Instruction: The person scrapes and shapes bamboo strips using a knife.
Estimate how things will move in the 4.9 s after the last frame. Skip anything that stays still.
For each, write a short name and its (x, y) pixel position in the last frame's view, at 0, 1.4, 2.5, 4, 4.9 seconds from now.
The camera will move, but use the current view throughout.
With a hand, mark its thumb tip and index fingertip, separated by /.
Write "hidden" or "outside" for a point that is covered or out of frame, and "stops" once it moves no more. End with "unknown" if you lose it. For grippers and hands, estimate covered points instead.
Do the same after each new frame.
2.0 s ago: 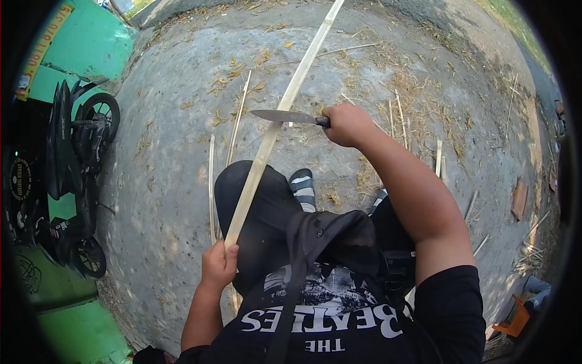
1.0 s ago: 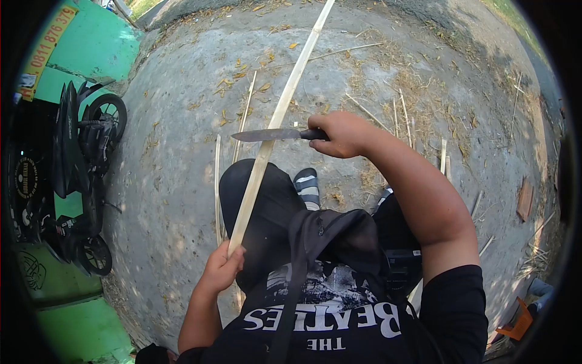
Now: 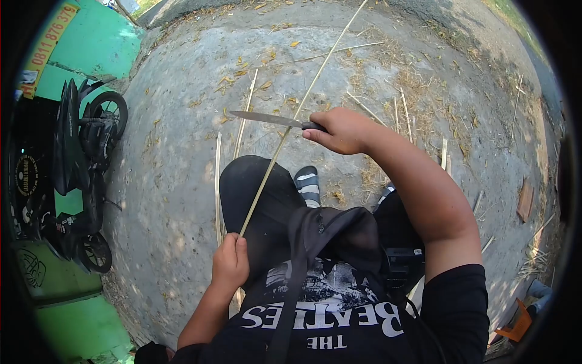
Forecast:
large knife with black handle: (278, 120) (287, 113) (267, 157) (269, 155) (276, 148)
right hand: (304, 135)/(319, 132) (307, 132)/(323, 131) (294, 165)/(308, 162) (298, 167)/(314, 156) (313, 156)/(317, 150)

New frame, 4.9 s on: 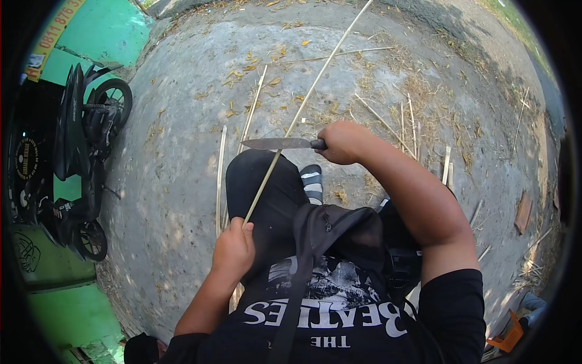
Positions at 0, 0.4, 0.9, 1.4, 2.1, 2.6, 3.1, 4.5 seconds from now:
long flat bamboo strip: (301, 109) (308, 105) (308, 103) (296, 94) (288, 103) (298, 103) (295, 104) (298, 111)
large knife with black handle: (286, 143) (289, 145) (291, 144) (284, 135) (271, 132) (290, 114) (278, 134) (291, 100)
left hand: (248, 223)/(243, 229) (250, 223)/(245, 227) (247, 223)/(245, 229) (243, 215)/(244, 222) (247, 213)/(243, 222) (247, 212)/(242, 221) (248, 213)/(243, 222) (240, 209)/(243, 223)
right hand: (322, 154)/(326, 148) (323, 152)/(334, 146) (323, 151)/(332, 136) (321, 148)/(326, 134) (300, 146)/(315, 139) (315, 133)/(330, 128) (309, 151)/(322, 143) (319, 121)/(333, 117)

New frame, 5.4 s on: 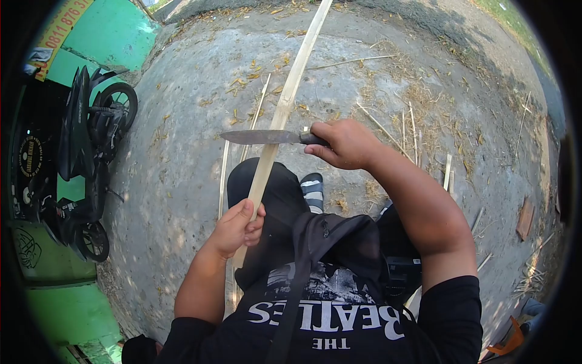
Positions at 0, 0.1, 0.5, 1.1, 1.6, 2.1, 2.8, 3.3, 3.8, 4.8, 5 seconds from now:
large knife with black handle: (275, 136) (274, 137) (271, 137) (266, 145) (276, 123) (266, 141) (266, 143) (273, 136) (265, 143) (265, 136) (269, 137)
left hand: (249, 198)/(262, 214) (251, 190)/(266, 206) (256, 180)/(271, 196) (266, 171)/(278, 190) (269, 169)/(278, 186) (270, 165)/(279, 183) (270, 164)/(278, 180) (274, 168)/(281, 184) (272, 168)/(280, 183) (275, 173)/(283, 188) (274, 174)/(283, 189)

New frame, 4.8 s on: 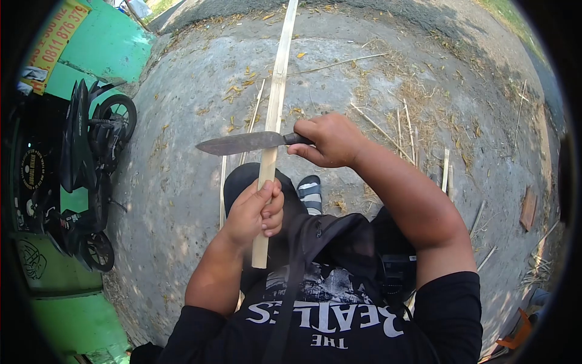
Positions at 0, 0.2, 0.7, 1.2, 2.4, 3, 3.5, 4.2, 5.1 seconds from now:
long flat bamboo strip: (274, 118) (272, 121) (260, 120) (256, 124) (265, 123) (265, 119) (265, 120) (267, 126) (264, 131)
large knife with black handle: (255, 141) (259, 142) (260, 135) (253, 154) (259, 153) (258, 153) (255, 157) (254, 157) (274, 114)
left hand: (265, 177)/(274, 191) (264, 177)/(273, 192) (255, 179)/(265, 193) (250, 185)/(261, 200) (261, 190)/(269, 204) (263, 185)/(271, 200) (265, 191)/(271, 205) (264, 193)/(269, 206) (261, 202)/(265, 215)
right hand: (290, 157)/(305, 141) (290, 153)/(306, 138) (294, 144)/(311, 131) (291, 156)/(308, 141) (292, 158)/(306, 141) (291, 157)/(309, 142) (291, 157)/(308, 142) (288, 162)/(303, 145) (298, 139)/(316, 127)

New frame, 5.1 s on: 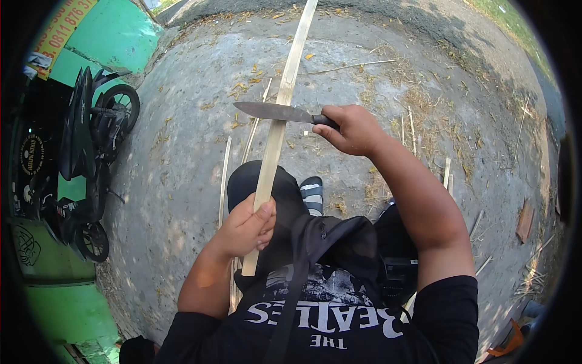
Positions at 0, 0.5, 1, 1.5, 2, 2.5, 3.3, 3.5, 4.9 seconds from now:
long flat bamboo strip: (276, 129) (281, 129) (277, 132) (278, 129) (281, 128) (284, 120) (200, 25) (195, 40) (272, 157)
large knife with black handle: (286, 113) (267, 148) (289, 115) (268, 146) (300, 96) (345, 56) (349, 73) (353, 65) (344, 76)
left hand: (270, 200)/(273, 213) (272, 204)/(274, 217) (266, 206)/(267, 219) (267, 209)/(266, 224) (260, 205)/(267, 217) (259, 210)/(266, 219) (276, 100)/(295, 98) (279, 90)/(295, 89) (193, 185)/(184, 152)
right hand: (309, 139)/(327, 129) (306, 152)/(322, 139) (311, 138)/(329, 129) (306, 150)/(324, 137) (325, 119)/(340, 119) (343, 96)/(351, 105) (333, 125)/(333, 124) (325, 129)/(341, 122) (355, 144)/(369, 131)

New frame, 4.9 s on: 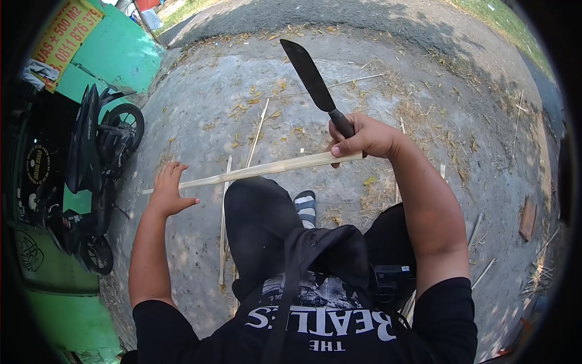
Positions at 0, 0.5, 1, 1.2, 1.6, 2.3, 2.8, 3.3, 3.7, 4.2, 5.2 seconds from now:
long flat bamboo strip: (259, 169) (277, 153) (245, 161) (240, 164) (259, 165) (265, 166) (267, 169) (267, 171) (265, 166) (269, 167) (263, 167)
large knife with black handle: (319, 94) (372, 70) (350, 70) (316, 86) (271, 146) (273, 135) (267, 155) (268, 159) (275, 134) (271, 149) (272, 145)
left hand: (194, 198)/(185, 168) (198, 221)/(187, 229) (230, 222)/(231, 235) (236, 207)/(240, 218) (264, 174)/(265, 183) (270, 182)/(263, 183) (272, 185)/(265, 183) (271, 184)/(265, 184) (270, 184)/(264, 185) (273, 186)/(267, 185) (260, 184)/(270, 186)
right hand: (332, 155)/(346, 142) (353, 94)/(356, 100) (346, 98)/(346, 107) (329, 115)/(339, 118) (300, 159)/(313, 150) (299, 151)/(314, 144) (294, 165)/(307, 154) (295, 161)/(310, 152) (301, 150)/(316, 143) (301, 159)/(314, 147) (303, 156)/(316, 146)

